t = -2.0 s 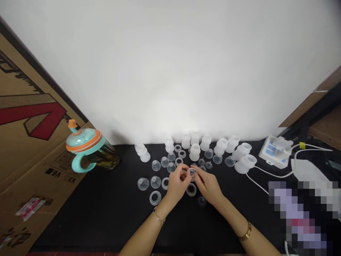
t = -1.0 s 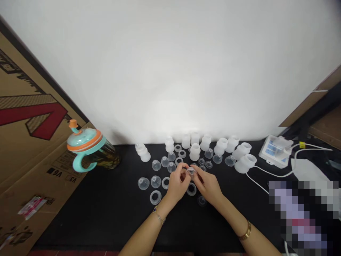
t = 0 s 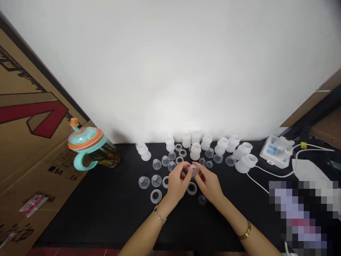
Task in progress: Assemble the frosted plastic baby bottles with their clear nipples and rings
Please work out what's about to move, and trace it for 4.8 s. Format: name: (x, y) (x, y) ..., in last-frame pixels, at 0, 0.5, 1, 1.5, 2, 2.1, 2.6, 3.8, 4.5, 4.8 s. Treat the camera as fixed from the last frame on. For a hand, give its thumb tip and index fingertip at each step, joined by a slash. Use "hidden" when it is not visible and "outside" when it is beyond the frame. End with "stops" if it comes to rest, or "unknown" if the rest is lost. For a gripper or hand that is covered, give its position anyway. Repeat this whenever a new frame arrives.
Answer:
left hand: (191, 169)/(191, 166) (193, 171)/(192, 168) (191, 171)/(191, 168) (191, 171)/(190, 168) (191, 170)/(190, 169) (191, 171)/(191, 169) (192, 171)/(191, 169) (193, 172)/(191, 174) stops
right hand: (196, 172)/(193, 164) (196, 171)/(193, 166) (195, 172)/(192, 165) (195, 172)/(191, 166) (195, 172)/(191, 167) (195, 172)/(190, 168) (195, 172)/(191, 167) (194, 174)/(189, 171) stops

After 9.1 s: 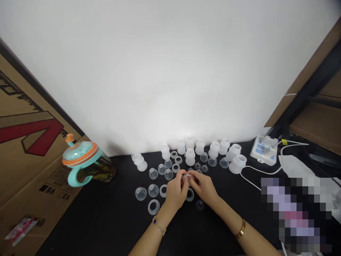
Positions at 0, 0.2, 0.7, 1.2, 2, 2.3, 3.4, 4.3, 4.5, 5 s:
left hand: (187, 177)/(188, 176) (186, 178)/(187, 175) (187, 177)/(188, 175) (187, 178)/(187, 174) (187, 178)/(188, 176) (186, 178)/(187, 175) (183, 175)/(181, 174) stops
right hand: (190, 176)/(186, 175) (189, 177)/(186, 173) (189, 177)/(186, 173) (190, 177)/(186, 173) (190, 177)/(185, 175) (190, 177)/(186, 173) (188, 183)/(184, 179) stops

